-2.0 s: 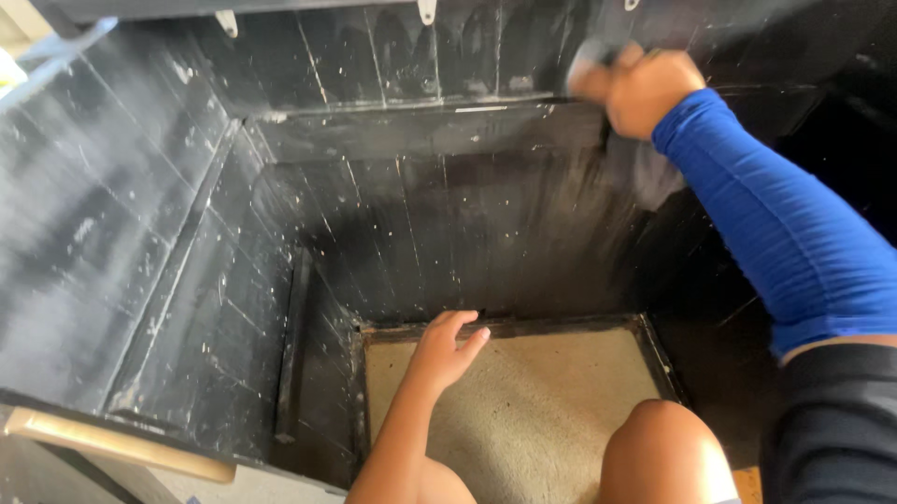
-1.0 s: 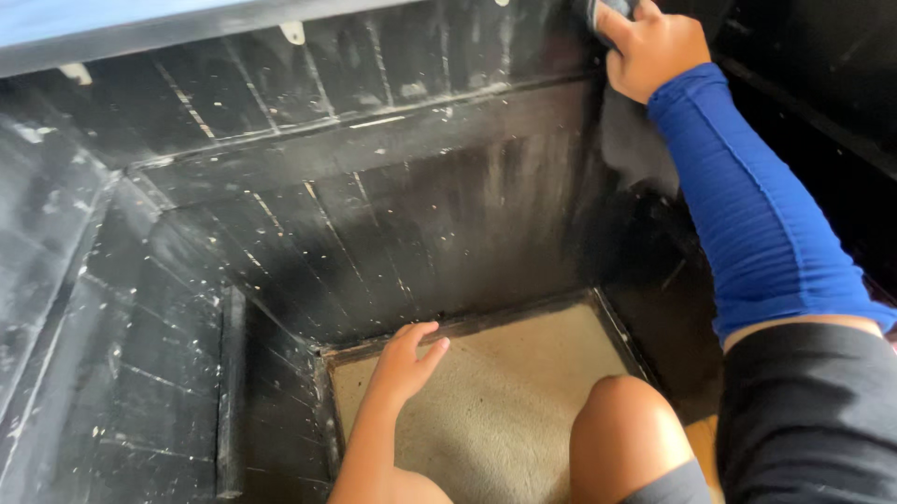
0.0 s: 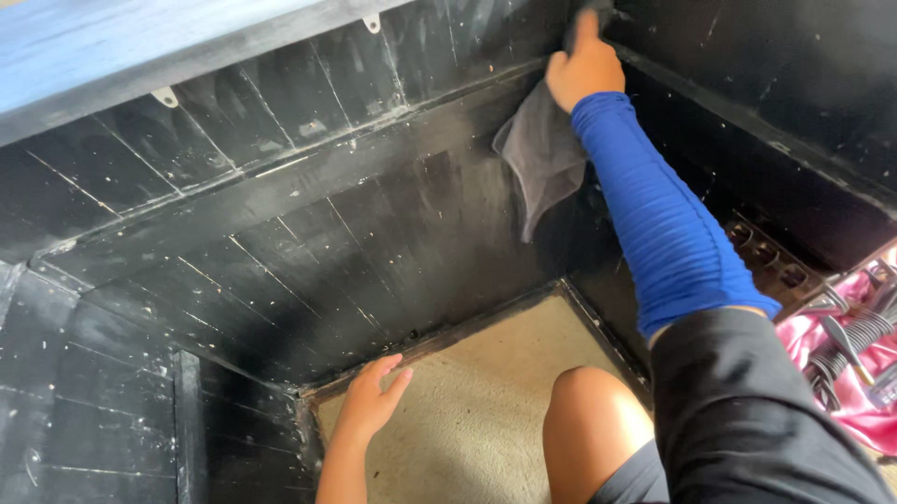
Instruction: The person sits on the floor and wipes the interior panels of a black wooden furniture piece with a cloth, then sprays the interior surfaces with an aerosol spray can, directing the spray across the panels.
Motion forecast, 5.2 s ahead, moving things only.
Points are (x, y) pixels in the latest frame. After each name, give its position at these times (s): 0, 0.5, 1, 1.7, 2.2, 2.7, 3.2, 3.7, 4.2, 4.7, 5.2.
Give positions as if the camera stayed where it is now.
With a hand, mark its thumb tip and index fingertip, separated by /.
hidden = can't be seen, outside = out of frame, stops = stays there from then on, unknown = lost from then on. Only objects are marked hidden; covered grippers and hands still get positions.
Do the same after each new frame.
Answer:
gray cloth: (544, 147) (537, 132) (452, 140) (381, 202) (309, 209) (257, 221) (233, 226) (182, 267) (134, 291) (130, 311) (160, 347)
left hand: (407, 373)/(397, 358) (410, 376)/(400, 360) (418, 378)/(408, 357) (390, 400)/(379, 373) (365, 416)/(355, 386) (362, 417)/(353, 387) (347, 413)/(339, 384) (348, 412)/(342, 383) (353, 407)/(345, 379) (363, 400)/(354, 373) (371, 397)/(361, 371)
right hand: (551, 56)/(572, 3) (538, 31)/(545, 17) (420, 26)/(436, 40) (341, 92)/(336, 51) (253, 106)/(256, 89) (180, 114)/(188, 105) (151, 122)/(155, 100) (83, 195)/(41, 160) (25, 227)/outside (24, 248)/outside (72, 318)/(25, 306)

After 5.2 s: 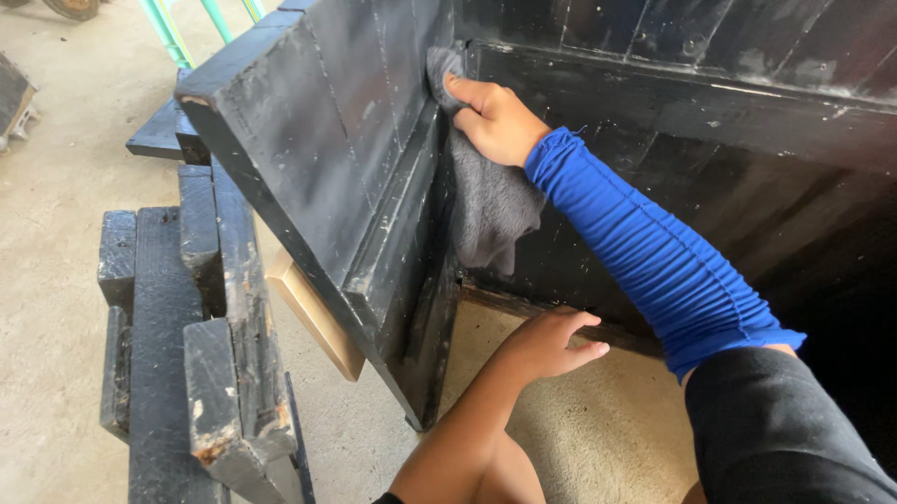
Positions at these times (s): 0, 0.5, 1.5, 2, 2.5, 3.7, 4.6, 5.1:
gray cloth: (488, 182) (586, 339) outside outside outside hidden hidden hidden
aerosol spray can with black cap: hidden hidden hidden outside outside (579, 346) (646, 380) (652, 401)
left hand: (605, 349)/(595, 319) (567, 323)/(578, 306) outside/(807, 502) outside outside (502, 321)/(498, 322) (543, 315)/(548, 305) (539, 317)/(540, 309)
right hand: (464, 117)/(444, 85) (612, 260)/(581, 249) outside/(894, 503) outside unknown

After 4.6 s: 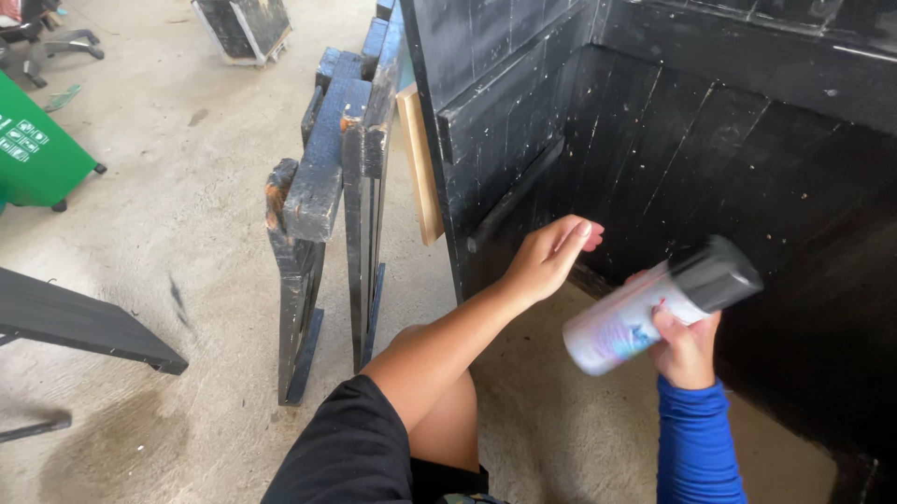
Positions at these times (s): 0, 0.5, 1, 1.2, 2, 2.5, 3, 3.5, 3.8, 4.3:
aerosol spray can with black cap: (659, 308) (661, 336) (680, 298) (693, 306) (707, 330) (673, 325) (592, 321) (404, 273) (363, 277) (366, 274)
black slatted wooden leg frame: (366, 203) (366, 203) (366, 203) (366, 203) (366, 203) (366, 203) (366, 203) (362, 170) (341, 156) (343, 157)
left hand: (584, 225)/(597, 230) (581, 228)/(588, 232) (601, 256)/(598, 248) (604, 259)/(600, 251) (522, 195)/(532, 192) (380, 180)/(391, 145) (367, 173)/(388, 150) (415, 173)/(423, 161) (415, 147)/(416, 131) (430, 98)/(438, 89)
right hand: (669, 315)/(644, 261) (681, 315)/(673, 280) (693, 290)/(698, 267) (702, 314)/(695, 270) (723, 330)/(718, 289) (685, 329)/(690, 280) (573, 321)/(597, 266) (382, 297)/(363, 146) (333, 296)/(321, 142) (339, 296)/(324, 151)

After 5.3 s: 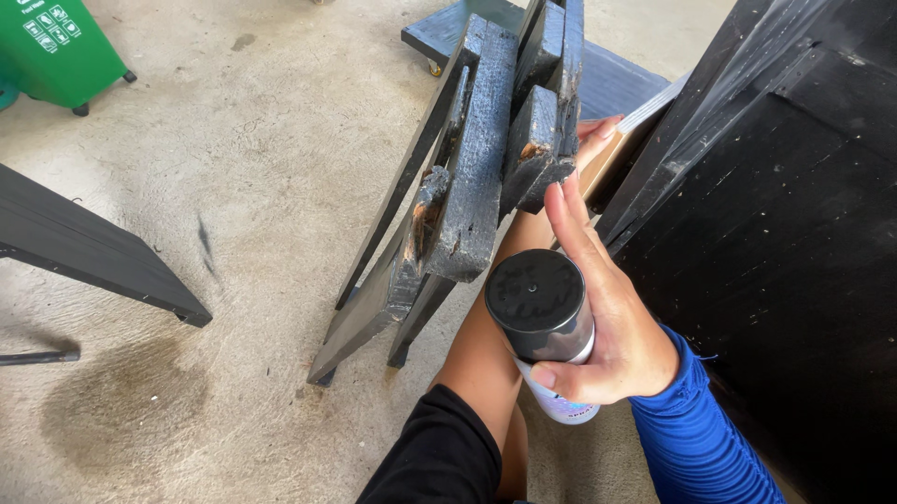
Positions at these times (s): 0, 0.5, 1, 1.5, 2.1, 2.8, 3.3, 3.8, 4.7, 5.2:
aerosol spray can with black cap: (547, 336) (547, 337) (552, 339) (554, 339) (553, 338) (552, 340) (554, 340) (556, 336) (558, 335) (582, 331)
black slatted wooden leg frame: (519, 179) (520, 180) (525, 183) (529, 183) (533, 184) (535, 186) (539, 186) (547, 190) (541, 196) (512, 241)
left hand: (604, 129)/(614, 128) (605, 129)/(613, 125) (597, 142)/(606, 123) (595, 120)/(585, 136) (580, 138)/(587, 125) (585, 131)/(588, 128) (593, 121)/(590, 125) (600, 152)/(596, 126) (597, 175)/(592, 142) (453, 307)/(374, 285)
right hand: (542, 370)/(561, 192) (539, 370)/(564, 192) (537, 372)/(565, 188) (539, 371)/(571, 190) (537, 372)/(571, 190) (537, 371)/(571, 192) (536, 372)/(568, 190) (534, 367)/(575, 193) (531, 346)/(583, 183) (601, 303)/(550, 146)

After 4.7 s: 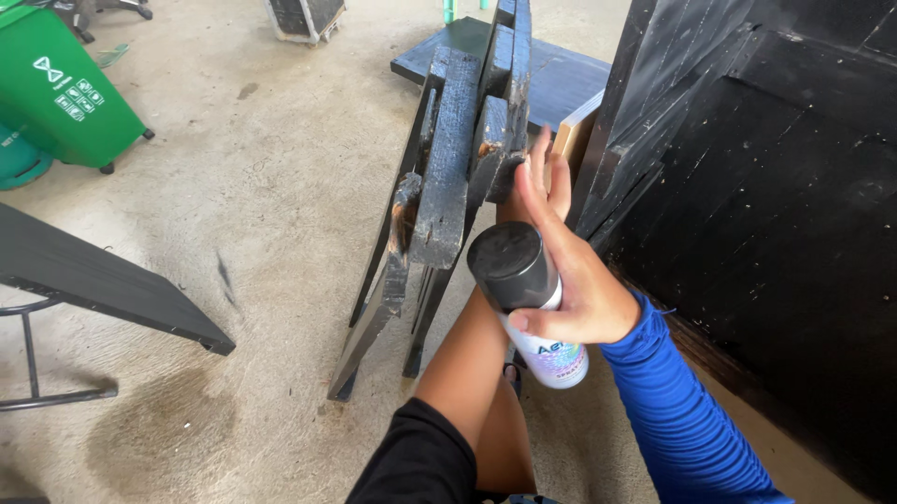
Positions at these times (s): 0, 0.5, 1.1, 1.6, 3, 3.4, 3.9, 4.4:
aerosol spray can with black cap: (530, 305) (548, 297) (426, 251) (497, 271) (594, 336) (606, 338) (598, 341) (451, 304)
black wooden leg frame with wide top beam: (406, 245) (406, 245) (257, 227) (242, 216) (231, 264) (209, 266) (263, 248) (328, 231)
black slatted wooden leg frame: (482, 179) (444, 219) (286, 255) (296, 286) stops
left hand: (563, 166)/(556, 138) (442, 297)/(367, 281) (338, 208)/(179, 195) (334, 197)/(166, 180) (282, 208)/(98, 183) (272, 213)/(112, 226) (286, 232)/(255, 213) (354, 248)/(332, 217)
right hand: (510, 320)/(532, 169) (553, 267)/(503, 143) (427, 190)/(359, 129) (513, 217)/(456, 184) (619, 293)/(554, 253) (632, 294)/(570, 260) (622, 299)/(558, 261) (454, 259)/(433, 189)

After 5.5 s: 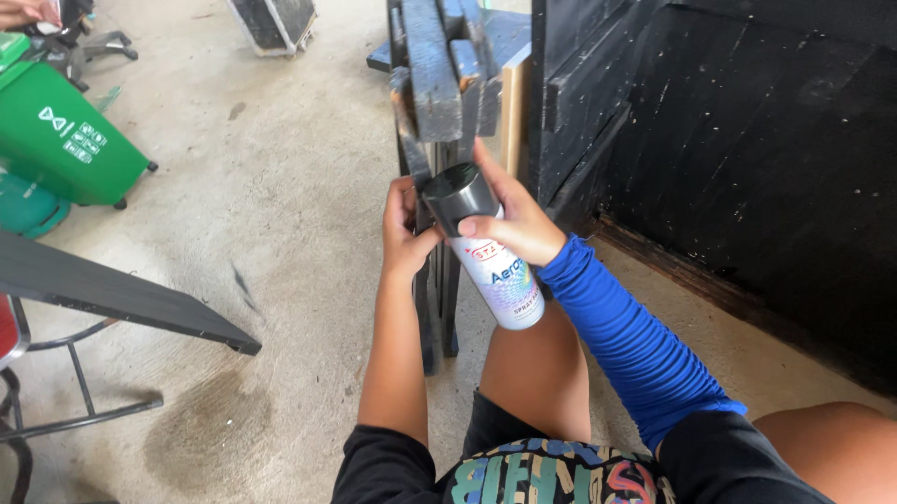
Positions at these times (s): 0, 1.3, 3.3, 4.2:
aerosol spray can with black cap: (486, 248) (549, 263) (464, 397) (776, 348)
black wooden leg frame with wide top beam: (418, 175) (338, 240) outside outside
black slatted wooden leg frame: (457, 154) (359, 232) outside outside
left hand: (450, 227)/(421, 184) (287, 232)/(374, 177) unknown
right hand: (462, 228)/(477, 142) (576, 205)/(500, 179) (383, 318)/(324, 297) (734, 321)/(751, 260)

